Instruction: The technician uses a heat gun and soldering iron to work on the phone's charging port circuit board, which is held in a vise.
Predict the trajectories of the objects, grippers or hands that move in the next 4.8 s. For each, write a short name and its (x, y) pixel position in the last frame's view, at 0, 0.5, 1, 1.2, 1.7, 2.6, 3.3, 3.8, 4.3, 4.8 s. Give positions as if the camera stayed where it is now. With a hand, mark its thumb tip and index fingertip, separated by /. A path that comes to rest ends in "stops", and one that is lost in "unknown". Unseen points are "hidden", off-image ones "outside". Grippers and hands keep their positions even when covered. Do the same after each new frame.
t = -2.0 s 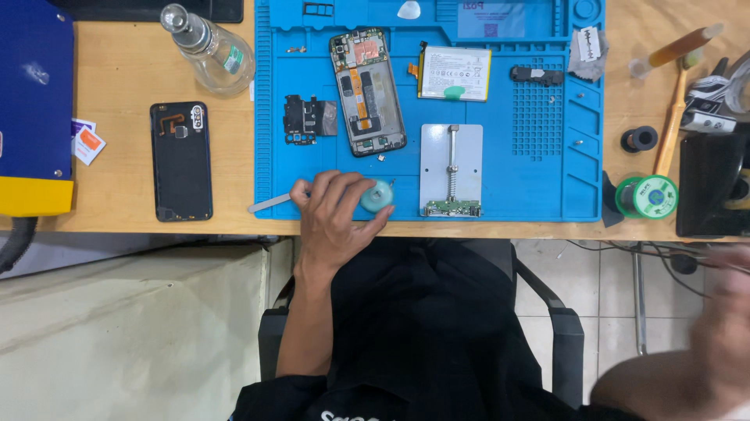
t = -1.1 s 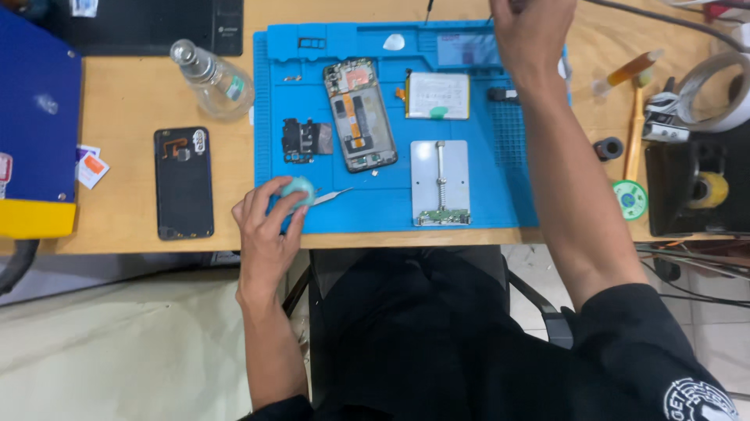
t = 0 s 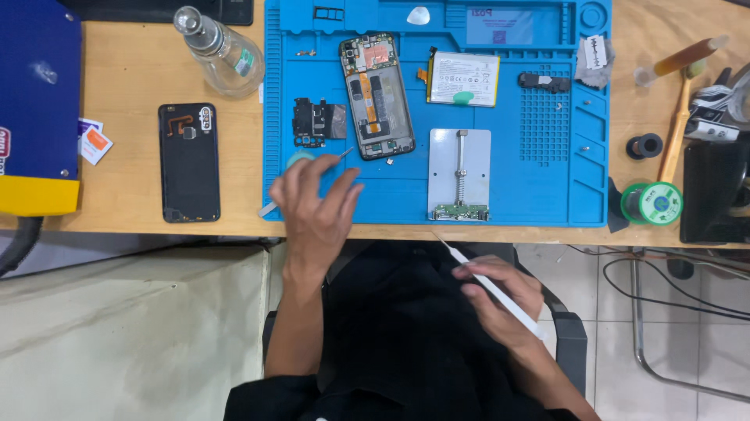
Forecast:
straight metal tweezers: (492, 289) (487, 280) (526, 271) (522, 277) (500, 274) (544, 202) (527, 163) stops
yellow toothbrush: (679, 123) (679, 123) (679, 123) (679, 123) (679, 123) (679, 123) (679, 123) (686, 102) (540, 39) (229, 14)
tiny silver charging port: (389, 161) hidden hidden hidden hidden (400, 176) (395, 179) (392, 177) hidden hidden
left hand: (356, 182)/(356, 173) (389, 164)/(386, 164) (400, 191)/(396, 188) (399, 185)/(395, 185) (398, 186)/(396, 184) (401, 177)/(401, 172) (395, 180)/(392, 177) (395, 183)/(388, 176) stops
right hand: (465, 280)/(466, 266) (466, 270)/(468, 256) (507, 264)/(513, 253) (502, 267)/(508, 256) (483, 258)/(480, 244) (554, 188)/(537, 177) (677, 144)/(691, 145) (681, 151)/(688, 139) (605, 97)/(595, 51) (274, 24)/outside

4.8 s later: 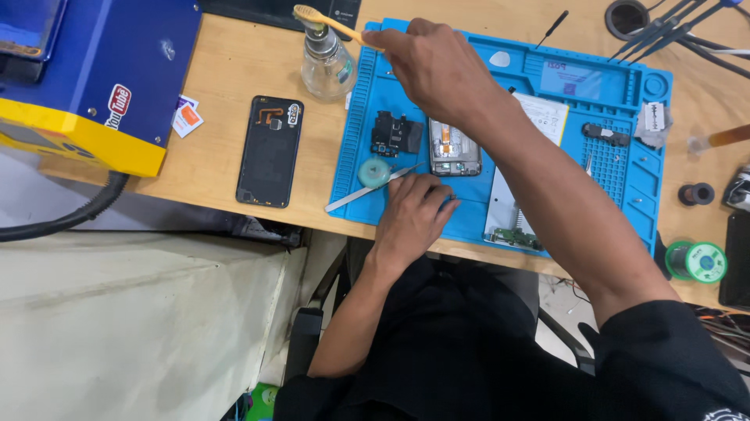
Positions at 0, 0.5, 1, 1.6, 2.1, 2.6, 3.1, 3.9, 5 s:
yellow toothbrush: (360, 37) (368, 45) (369, 45) (602, 277) (588, 276) (585, 266) (612, 277) (581, 277) (590, 275)
left hand: (456, 204)/(449, 195) (455, 204)/(449, 195) (456, 204)/(449, 196) (471, 217)/(464, 203) (499, 244)/(497, 227) stops
right hand: (390, 52)/(372, 28) (393, 59)/(375, 36) (397, 65)/(378, 41) (611, 296)/(597, 282) (587, 282)/(591, 281) (582, 276)/(585, 274) (600, 293)/(606, 289) (576, 292)/(583, 289) (577, 292)/(582, 287)

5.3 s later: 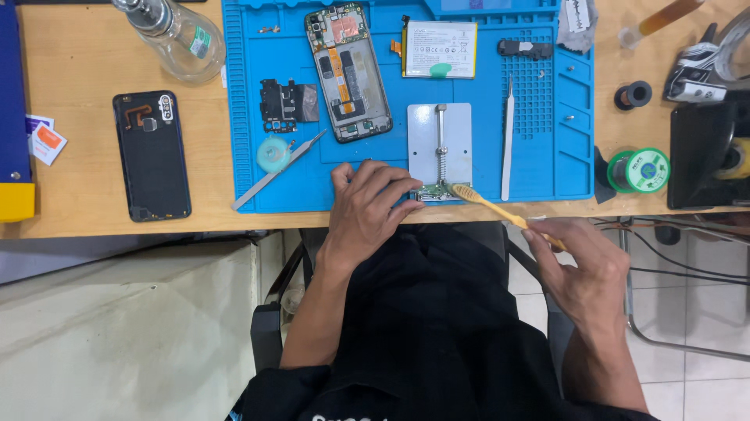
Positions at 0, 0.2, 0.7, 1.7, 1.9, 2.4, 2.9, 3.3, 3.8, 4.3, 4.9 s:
yellow toothbrush: (516, 219) (501, 231) (504, 222) (581, 163) (584, 159) (560, 147) (560, 145) (559, 146) (558, 146) (559, 148) outside
left hand: (426, 201)/(417, 183) (425, 201)/(418, 182) (424, 202)/(418, 183) (369, 166)/(364, 154) (374, 166)/(370, 164) (439, 201)/(440, 196) (446, 201)/(443, 197) (445, 202)/(442, 194) (441, 199)/(442, 195) (441, 203)/(440, 192) (379, 191)/(365, 177)
right hand: (523, 232)/(527, 229) (511, 237)/(517, 233) (512, 238)/(516, 232) (573, 191)/(585, 176) (574, 189)/(587, 173) (561, 180)/(565, 160) (562, 179)/(564, 158) (562, 178)/(564, 158) (558, 179)/(566, 159) (558, 180)/(565, 160) outside

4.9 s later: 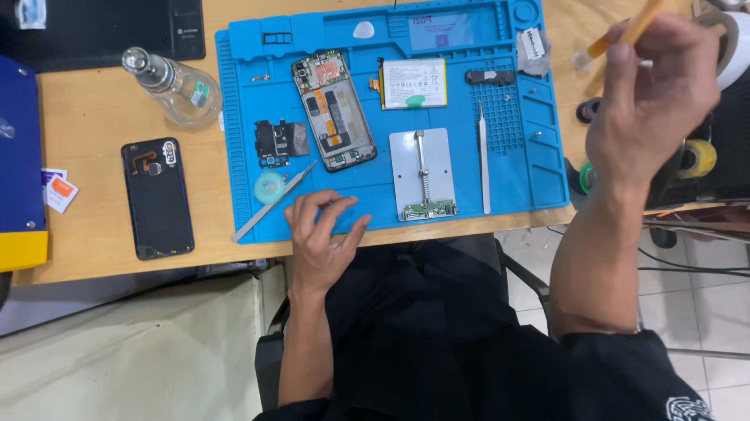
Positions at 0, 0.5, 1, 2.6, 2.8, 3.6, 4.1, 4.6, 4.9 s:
yellow toothbrush: (639, 26) outside outside (568, 91) stops
black soldering iron: hidden hidden hidden hidden hidden hidden (538, 268) (512, 262) (511, 261)
left hand: (370, 214)/(355, 202) (370, 215)/(355, 202) (372, 216)/(358, 206) (378, 217)/(365, 204) (378, 216)/(364, 204) (385, 222)/(371, 207) (427, 239)/(421, 221) (425, 239)/(429, 217) (425, 238)/(429, 216)
right hand: (630, 30)/(637, 21) outside outside unknown

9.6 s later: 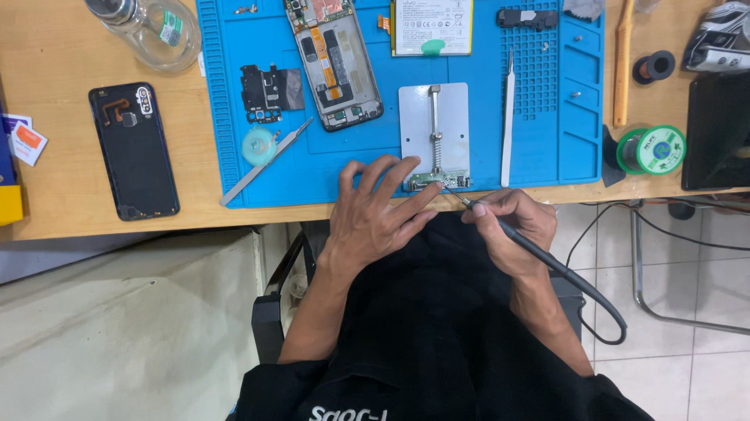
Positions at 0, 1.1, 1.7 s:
black soldering iron: (527, 243) (572, 253) (583, 255)
metal vise with green circuit board: (434, 137) (435, 134) (430, 157)
left hand: (436, 210)/(443, 183) (411, 142)/(464, 141) (392, 178)/(460, 124)
right hand: (475, 202)/(482, 216) (537, 220)/(542, 224) (552, 223)/(557, 226)

